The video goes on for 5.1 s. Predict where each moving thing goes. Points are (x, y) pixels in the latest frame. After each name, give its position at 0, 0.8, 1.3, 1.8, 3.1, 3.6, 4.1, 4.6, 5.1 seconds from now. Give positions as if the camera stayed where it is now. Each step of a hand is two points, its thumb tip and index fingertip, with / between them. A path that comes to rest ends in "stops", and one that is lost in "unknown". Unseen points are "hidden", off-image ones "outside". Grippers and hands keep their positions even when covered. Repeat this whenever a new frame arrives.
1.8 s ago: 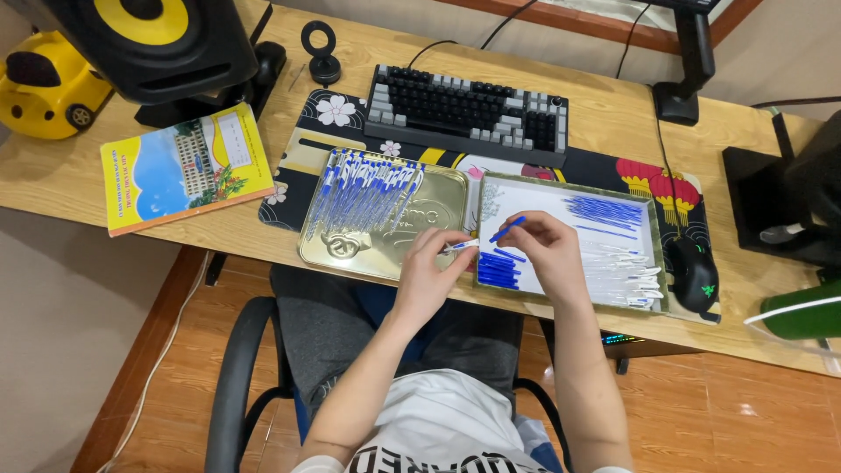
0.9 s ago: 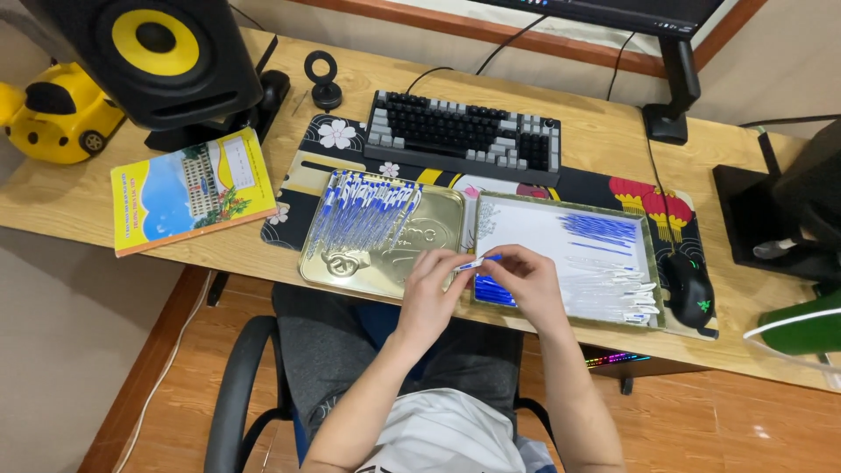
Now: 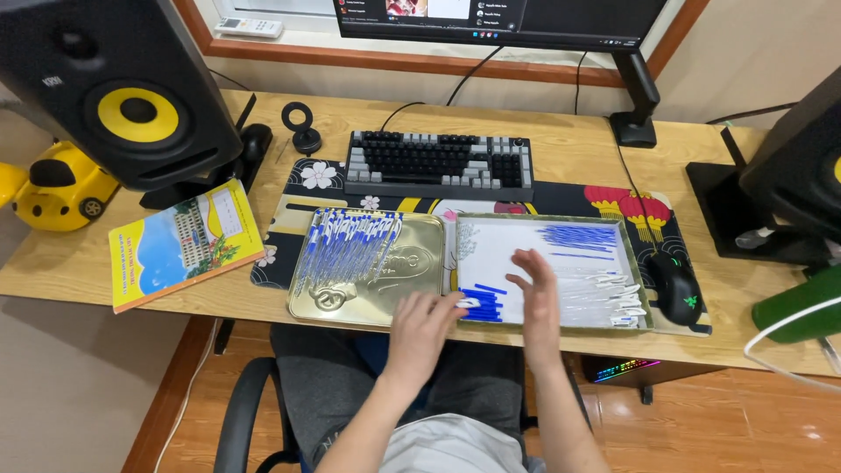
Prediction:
clear pen barrel with white clip: (461, 304) (450, 303) (446, 325) (421, 309) (389, 254) stops
clear pen barrel with white clip: hidden hidden hidden hidden (541, 261) (399, 303) (418, 297) (437, 295) (442, 301)
left hand: (464, 311)/(461, 297) (452, 312)/(447, 300) (482, 332)/(446, 293) (452, 313)/(422, 302) (431, 271)/(430, 270) (402, 299)/(414, 306) (423, 305)/(425, 298) (440, 300)/(437, 287) (449, 305)/(444, 293)
right hand: (546, 299)/(530, 250) (534, 304)/(529, 253) (530, 294)/(512, 282) (547, 286)/(534, 280) (538, 265)/(539, 258) (489, 244)/(482, 237) (491, 248)/(489, 238) (479, 292)/(467, 283) (489, 282)/(474, 271)

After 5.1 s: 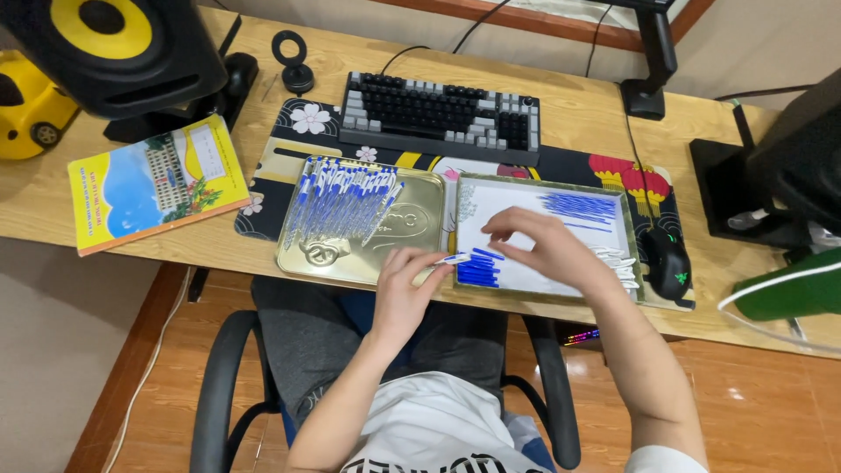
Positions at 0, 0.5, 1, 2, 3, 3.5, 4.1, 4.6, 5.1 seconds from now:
clear pen barrel with white clip: (443, 264) (445, 258) (441, 256) (431, 258) (431, 238) (438, 243) (437, 248) (438, 252) (445, 251)
blue pen plunger: hidden hidden hidden hidden hidden (491, 220) (502, 232) (491, 236) (482, 243)
thin blue ink refill: hidden hidden (576, 185) (513, 237) hidden hidden hidden hidden hidden
left hand: (451, 269)/(446, 255) (450, 265)/(446, 253) (444, 264)/(440, 252) (439, 264)/(435, 254) (438, 243)/(435, 234) (445, 248)/(443, 238) (449, 253)/(446, 241) stops
right hand: (494, 247)/(481, 235) (577, 223)/(577, 216) (577, 208)/(579, 190) (492, 242)/(489, 248) (480, 261)/(479, 255) (494, 234)/(488, 221) (493, 237)/(495, 227) (480, 238)/(480, 233) (468, 247)/(468, 236)

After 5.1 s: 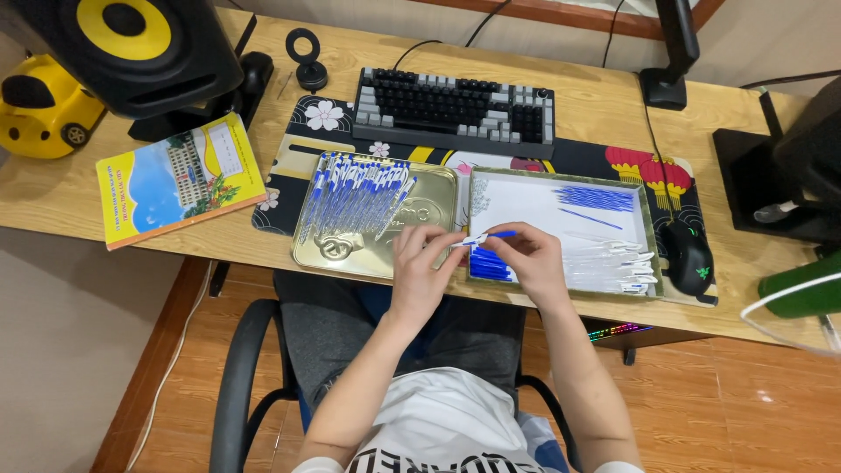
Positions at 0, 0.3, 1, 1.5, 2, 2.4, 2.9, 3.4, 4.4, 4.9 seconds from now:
clear pen barrel with white clip: (463, 243) (480, 256) (459, 248) (464, 250) (480, 254) (459, 237) (403, 194) (401, 206) stops
blue pen plunger: (499, 235) (496, 237) (487, 241) (492, 243) (487, 233) (483, 225) hidden hidden hidden hidden
left hand: (465, 247)/(465, 237) (487, 261)/(487, 252) (464, 254)/(446, 227) (470, 259)/(456, 249) (483, 264)/(471, 251) (457, 244)/(451, 236) (413, 211)/(408, 213) (428, 225)/(427, 228) (432, 251)/(443, 253) (441, 255)/(448, 255)
right hand: (485, 239)/(485, 228) (504, 253)/(495, 199) (540, 238)/(528, 200) (550, 241)/(526, 219) (537, 247)/(529, 189) (610, 226)/(575, 223) (624, 214)/(597, 224) (578, 231)/(575, 228) (491, 212)/(485, 203) (495, 208)/(487, 208)

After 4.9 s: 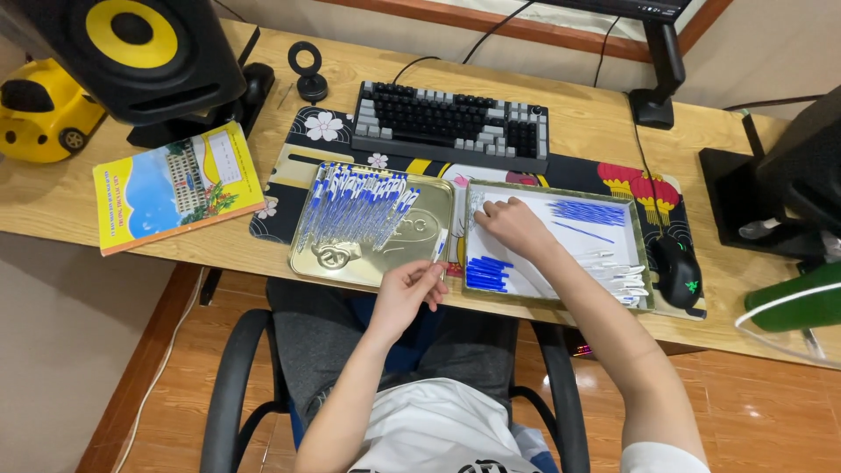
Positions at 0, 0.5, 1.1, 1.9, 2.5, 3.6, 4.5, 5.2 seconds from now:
clear pen barrel with white clip: (436, 258) (432, 256) (448, 269) (446, 262) (440, 264) (439, 269) (443, 269) (453, 271)
thin blue ink refill: (583, 233) (583, 233) (583, 233) (563, 229) (527, 250) hidden hidden hidden
left hand: (440, 267)/(447, 267) (430, 263)/(437, 261) (459, 276)/(455, 260) (458, 272)/(450, 257) (449, 273)/(445, 257) stops
right hand: (492, 221)/(485, 221) (491, 217)/(487, 217) (485, 256)/(480, 254) (578, 233)/(574, 236) (520, 253)/(514, 246) (500, 259)/(496, 251) (488, 261)/(494, 249) (483, 269)/(480, 259)

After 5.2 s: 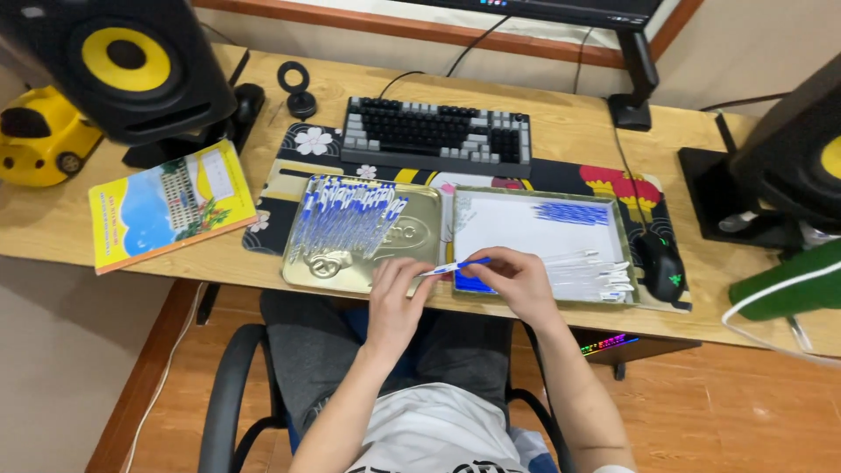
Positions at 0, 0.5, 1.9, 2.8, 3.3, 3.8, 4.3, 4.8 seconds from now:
clear pen barrel with white clip: (439, 269) (449, 275) (455, 278) (404, 205) (403, 234) stops
clear pen barrel with white clip: hidden hidden hidden (564, 258) (469, 268) (401, 266) (425, 260) (444, 268)
left hand: (435, 276)/(432, 268) (448, 281)/(446, 271) (459, 281)/(453, 273) (408, 218)/(397, 216) (467, 251)/(484, 278) (410, 271)/(416, 269) (432, 265)/(430, 254) (454, 275)/(452, 261)
right hand: (469, 267)/(466, 258) (500, 255)/(501, 214) (485, 275)/(474, 232) (558, 261)/(553, 257) (483, 277)/(481, 265) (479, 226)/(470, 219) (481, 232)/(478, 221) (476, 257)/(484, 248)

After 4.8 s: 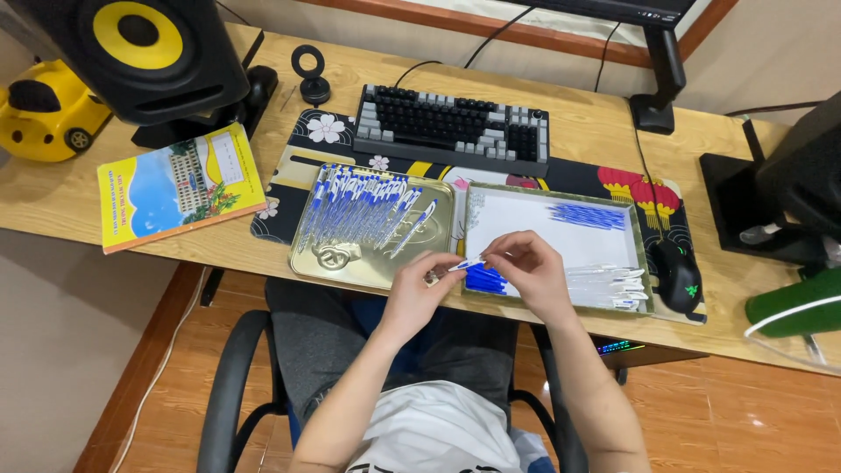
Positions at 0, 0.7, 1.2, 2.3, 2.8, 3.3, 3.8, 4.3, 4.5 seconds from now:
blue pen plunger: hidden hidden hidden hidden (472, 269) (493, 261) (477, 274) stops
right hand: (489, 259)/(498, 249) (574, 211)/(576, 206) (539, 244)/(536, 238) (500, 270)/(497, 263) (478, 280)/(476, 270) (494, 272)/(492, 251) (485, 278)/(474, 266) (480, 280)/(479, 275) (483, 281)/(481, 278)

